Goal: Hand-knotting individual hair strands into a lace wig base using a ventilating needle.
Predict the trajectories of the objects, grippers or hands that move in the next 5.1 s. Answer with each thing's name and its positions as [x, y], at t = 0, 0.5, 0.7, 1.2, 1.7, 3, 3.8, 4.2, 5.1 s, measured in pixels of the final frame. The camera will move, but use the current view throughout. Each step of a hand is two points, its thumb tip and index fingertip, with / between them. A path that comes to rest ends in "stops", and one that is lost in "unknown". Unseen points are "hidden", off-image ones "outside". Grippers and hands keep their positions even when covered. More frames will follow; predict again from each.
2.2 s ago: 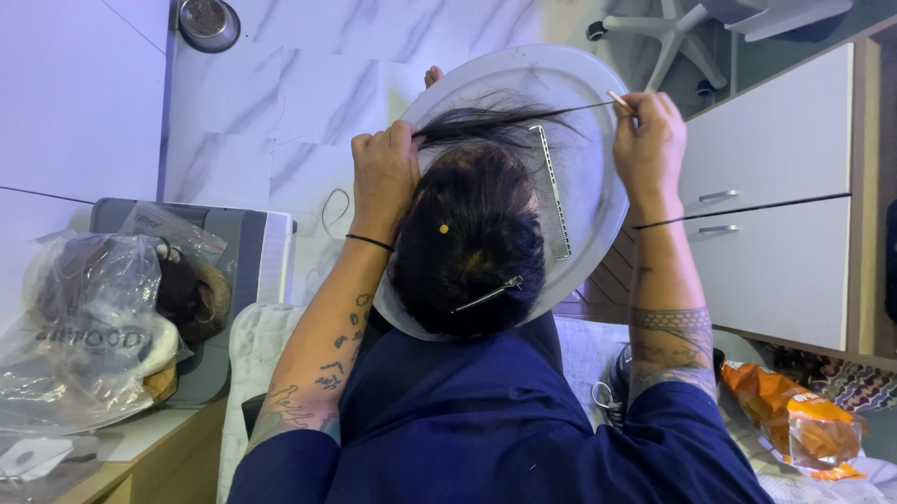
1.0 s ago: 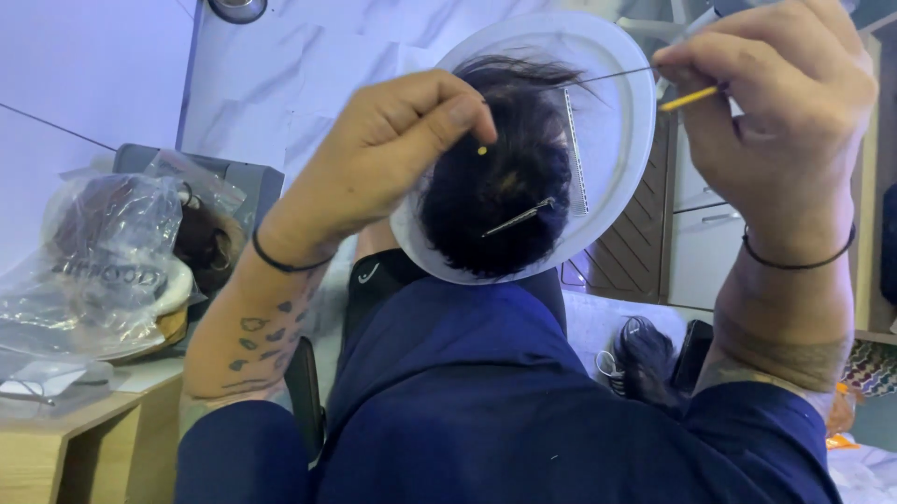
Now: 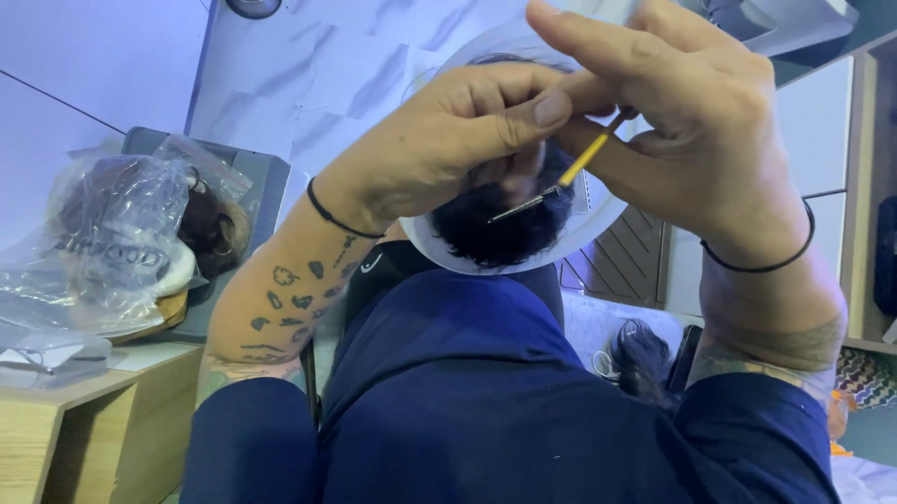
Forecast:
yellow-handled ventilating needle: [600, 141] [617, 119] [613, 108] [684, 142] [605, 172] [591, 157] [586, 163] [586, 163] [594, 166]
thin strand of dark hair: [575, 106] [540, 105] [536, 106] hidden hidden hidden hidden hidden hidden
left hand: [559, 108]/[601, 118] [531, 114]/[530, 121] [529, 112]/[530, 104] [525, 186]/[526, 183] [534, 192]/[531, 192] [533, 198]/[530, 200] [505, 157]/[500, 153] [498, 148]/[496, 154] [505, 146]/[502, 151]
right hand: [543, 91]/[547, 17] [552, 98]/[585, 13] [543, 102]/[559, 49] [722, 122]/[661, 143] [600, 174]/[604, 169] [587, 153]/[600, 151] [581, 165]/[597, 156] [582, 161]/[597, 155] [589, 165]/[607, 159]

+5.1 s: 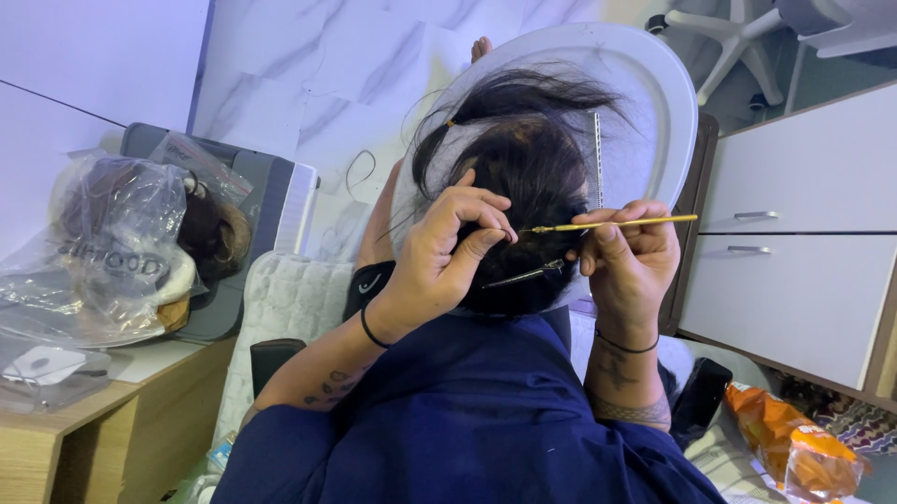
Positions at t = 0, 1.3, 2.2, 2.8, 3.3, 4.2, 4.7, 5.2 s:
yellow-handled ventilating needle: [611, 224] [668, 204] [619, 221] [600, 219] [601, 220] [617, 237] [633, 213] [689, 181]
left hand: [502, 228]/[499, 231] [532, 289]/[521, 290] [531, 288]/[521, 289] [506, 237]/[497, 234] [486, 230]/[486, 236] [503, 230]/[498, 235] [507, 232]/[503, 237] [503, 239]/[499, 244]
right hand: [605, 225]/[627, 217] [678, 198]/[682, 199] [619, 220]/[640, 213] [599, 218]/[622, 210] [601, 220]/[623, 212] [624, 228]/[638, 229] [634, 208]/[656, 209] [694, 175]/[708, 184]

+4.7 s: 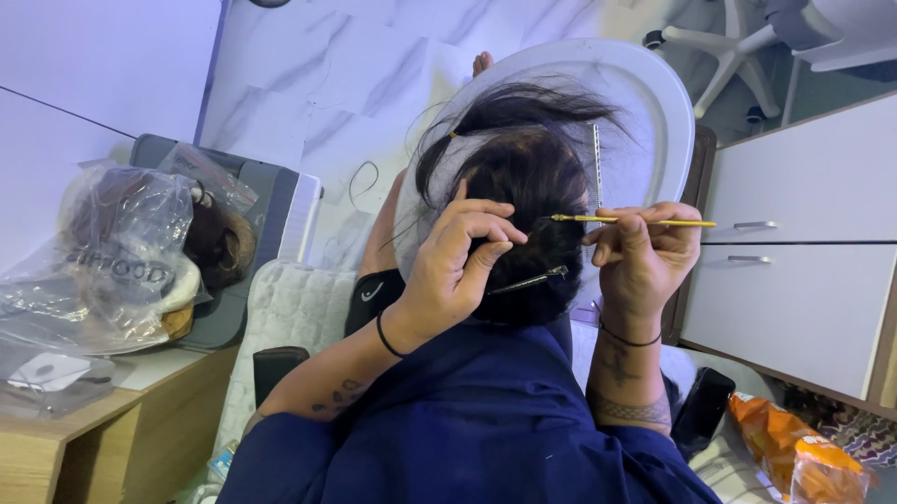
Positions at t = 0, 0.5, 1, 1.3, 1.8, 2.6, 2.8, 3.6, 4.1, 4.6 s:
yellow-handled ventilating needle: [632, 221] [686, 190] [702, 213] [626, 242] [621, 242] [606, 227] [604, 228] [616, 224] [618, 244] [626, 226]
left hand: [509, 239]/[505, 244] [505, 245]/[501, 250] [530, 284]/[527, 292] [527, 284]/[523, 292] [525, 283]/[522, 293] [517, 271]/[512, 271] [506, 236]/[499, 235] [499, 233]/[496, 238] [502, 236]/[498, 241] [509, 243]/[505, 244]
right hand: [633, 216]/[655, 217] [691, 184]/[705, 194] [713, 210]/[712, 217] [627, 240]/[647, 241] [613, 243]/[641, 243] [600, 230]/[624, 219] [600, 227]/[625, 215] [611, 224]/[639, 217] [621, 236]/[641, 237] [627, 217]/[650, 219]

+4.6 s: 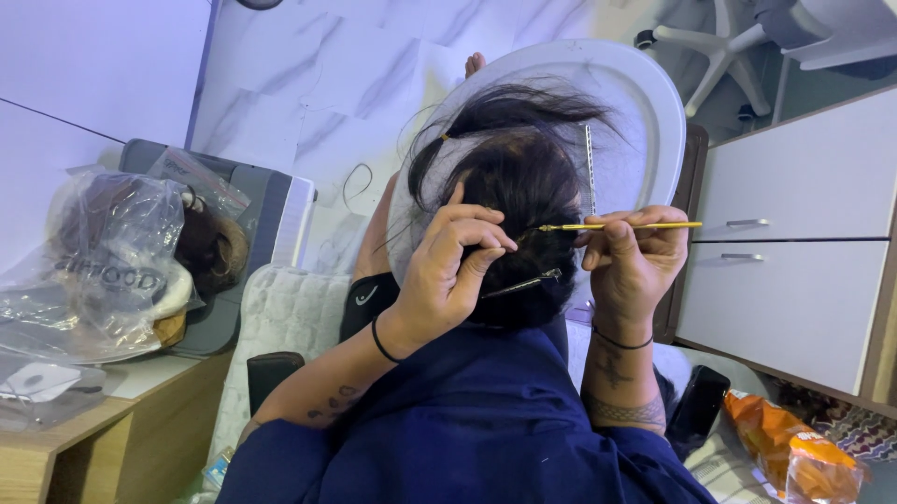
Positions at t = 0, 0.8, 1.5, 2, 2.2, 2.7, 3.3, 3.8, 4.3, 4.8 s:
yellow-handled ventilating needle: [619, 227] [670, 186] [613, 237] [609, 230] [595, 225] [593, 229] [595, 229] [605, 237] [608, 248] [632, 216]
left hand: [502, 246]/[499, 248] [504, 266]/[500, 265] [528, 300]/[519, 302] [527, 301]/[520, 301] [525, 300]/[517, 299] [497, 243]/[489, 240] [490, 245]/[487, 250] stops
right hand: [621, 218]/[643, 220] [678, 181]/[686, 188] [610, 238]/[636, 228] [607, 231]/[632, 222] [594, 223]/[614, 215] [590, 230]/[612, 219] [591, 231]/[618, 221] [601, 234]/[625, 231] [609, 237]/[627, 240] [635, 210]/[655, 215]

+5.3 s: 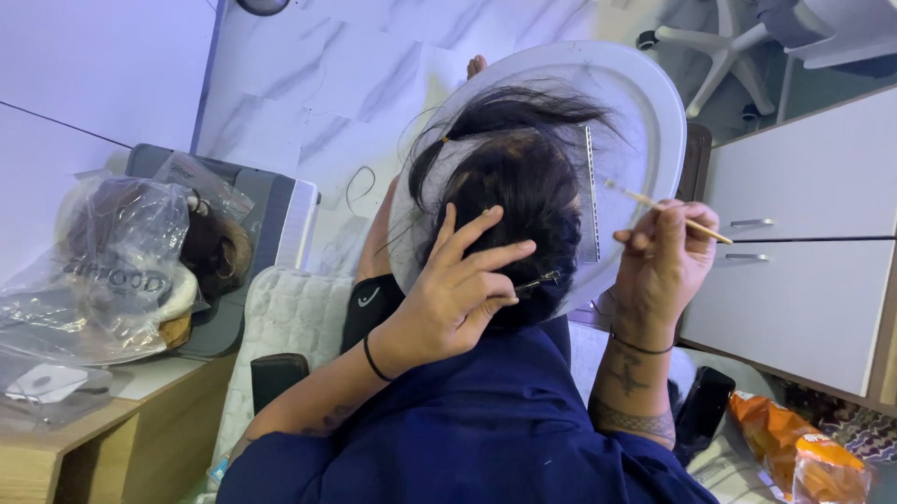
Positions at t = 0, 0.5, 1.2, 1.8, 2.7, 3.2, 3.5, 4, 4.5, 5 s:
yellow-handled ventilating needle: [669, 211] [611, 244] [594, 232] [594, 233] [600, 237] [610, 243] [604, 243] [622, 230] [684, 204] [609, 242]
left hand: [523, 295]/[515, 295] [524, 301]/[515, 302] [524, 296]/[515, 298] [494, 244]/[488, 245] [497, 239]/[493, 241] [491, 237]/[490, 240] [489, 236]/[487, 240] [496, 239]/[492, 245] [506, 281]/[501, 280] [524, 302]/[514, 301]
right hand: [681, 208]/[687, 214] [609, 244]/[637, 238] [594, 230]/[614, 223] [592, 232]/[614, 224] [597, 236]/[620, 230] [610, 236]/[631, 237] [600, 242]/[626, 239] [624, 223]/[644, 226] [698, 202]/[699, 207] [603, 243]/[634, 234]

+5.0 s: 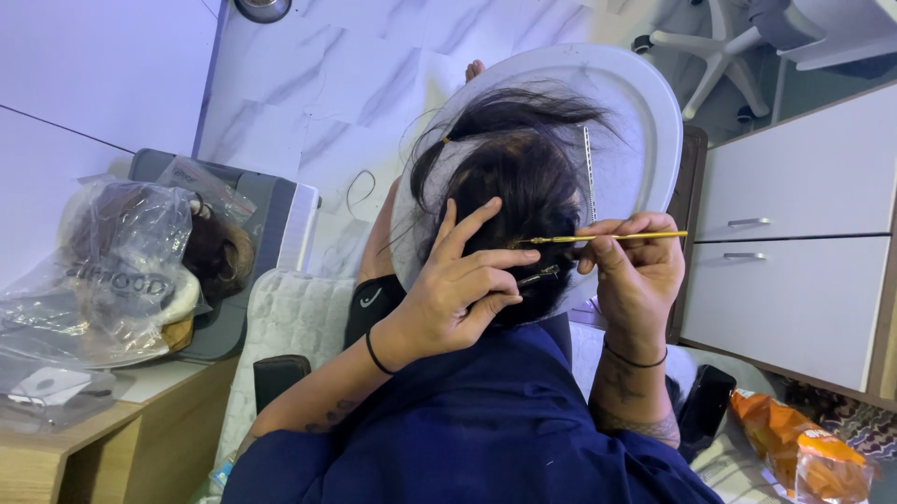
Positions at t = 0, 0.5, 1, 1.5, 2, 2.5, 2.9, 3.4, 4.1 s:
yellow-handled ventilating needle: [608, 237] [607, 235] [593, 228] [593, 229] [599, 228] [604, 243] [623, 212] [666, 204] [609, 236]
left hand: [526, 295]/[517, 294] [527, 295]/[518, 294] [513, 285]/[505, 280] [490, 240]/[484, 242] [493, 240]/[489, 245] [493, 237]/[490, 244] [497, 242]/[491, 246] [521, 288]/[513, 288] [527, 296]/[517, 294]
right hand: [602, 238]/[633, 229] [600, 234]/[630, 226] [585, 233]/[612, 219] [588, 231]/[610, 221] [594, 229]/[620, 219] [605, 234]/[624, 234] [625, 206]/[643, 209] [677, 204]/[679, 206] [602, 236]/[633, 229]

